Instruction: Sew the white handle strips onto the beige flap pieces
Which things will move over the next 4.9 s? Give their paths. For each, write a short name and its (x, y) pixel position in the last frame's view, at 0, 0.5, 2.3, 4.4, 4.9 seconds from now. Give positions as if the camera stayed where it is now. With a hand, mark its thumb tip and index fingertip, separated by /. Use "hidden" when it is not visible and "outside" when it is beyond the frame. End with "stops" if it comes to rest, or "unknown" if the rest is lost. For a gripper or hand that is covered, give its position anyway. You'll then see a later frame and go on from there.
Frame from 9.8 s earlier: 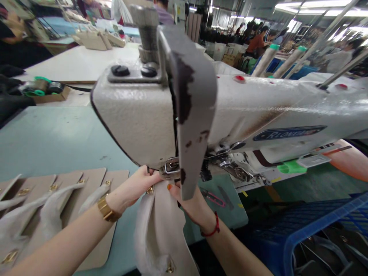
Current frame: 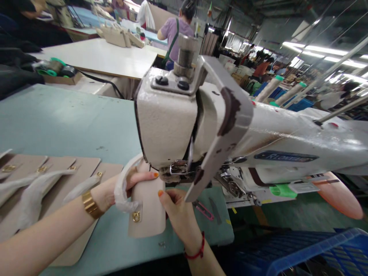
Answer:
beige flap with white handle: (145, 199) (146, 196) (155, 195) (148, 189) (142, 183)
left hand: (159, 176)/(162, 174) (157, 172)/(163, 167) (161, 179)/(154, 168) unknown
right hand: (160, 192)/(160, 208) (161, 186)/(165, 203) (228, 190)/(218, 190) (162, 182)/(160, 189) (162, 190)/(157, 211)

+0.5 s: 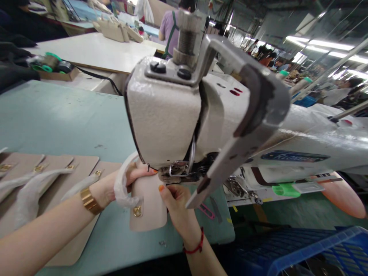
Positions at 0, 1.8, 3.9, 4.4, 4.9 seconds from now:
beige flap with white handle: (146, 195) (155, 195) (148, 188) (142, 183) (143, 183)
left hand: (157, 172)/(163, 166) (161, 179)/(153, 166) unknown
right hand: (161, 186)/(165, 203) (231, 191)/(220, 190) (162, 182)/(160, 188) (162, 191)/(157, 211) (160, 195)/(157, 212)

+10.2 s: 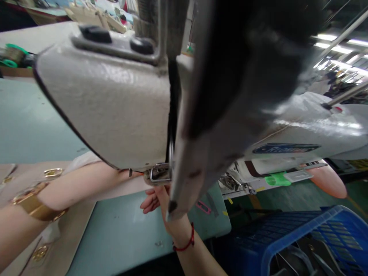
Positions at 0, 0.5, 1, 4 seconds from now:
beige flap with white handle: (109, 182) (95, 188) (89, 189) (136, 242)
right hand: (158, 179)/(146, 194) (155, 176)/(142, 191) (160, 191)/(148, 206) (153, 187)/(155, 200)

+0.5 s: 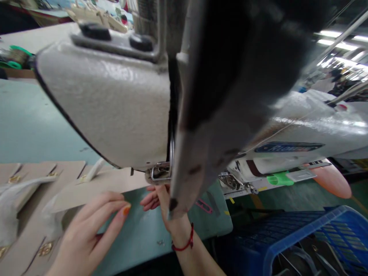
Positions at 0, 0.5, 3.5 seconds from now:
beige flap with white handle: (98, 186) (92, 187) (138, 240)
left hand: (133, 210)/(134, 204) (152, 177)/(154, 185) unknown
right hand: (157, 175)/(144, 189) (162, 190)/(150, 204) (155, 185)/(157, 198)

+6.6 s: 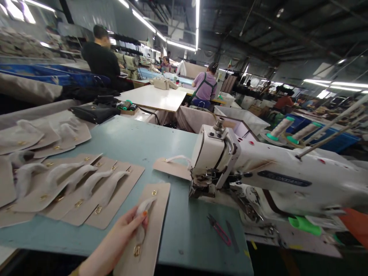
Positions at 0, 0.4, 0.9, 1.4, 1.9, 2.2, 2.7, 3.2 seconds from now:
beige flap with white handle: (145, 226) (159, 241) (168, 208) (176, 179) (182, 176) (182, 176) (183, 177) (182, 179)
left hand: (147, 210)/(147, 221) (150, 253)/(149, 232) (162, 218)/(164, 215) (171, 184)/(168, 186) (182, 173)/(178, 173) (178, 179)/(177, 182) (178, 186)/(173, 194) unknown

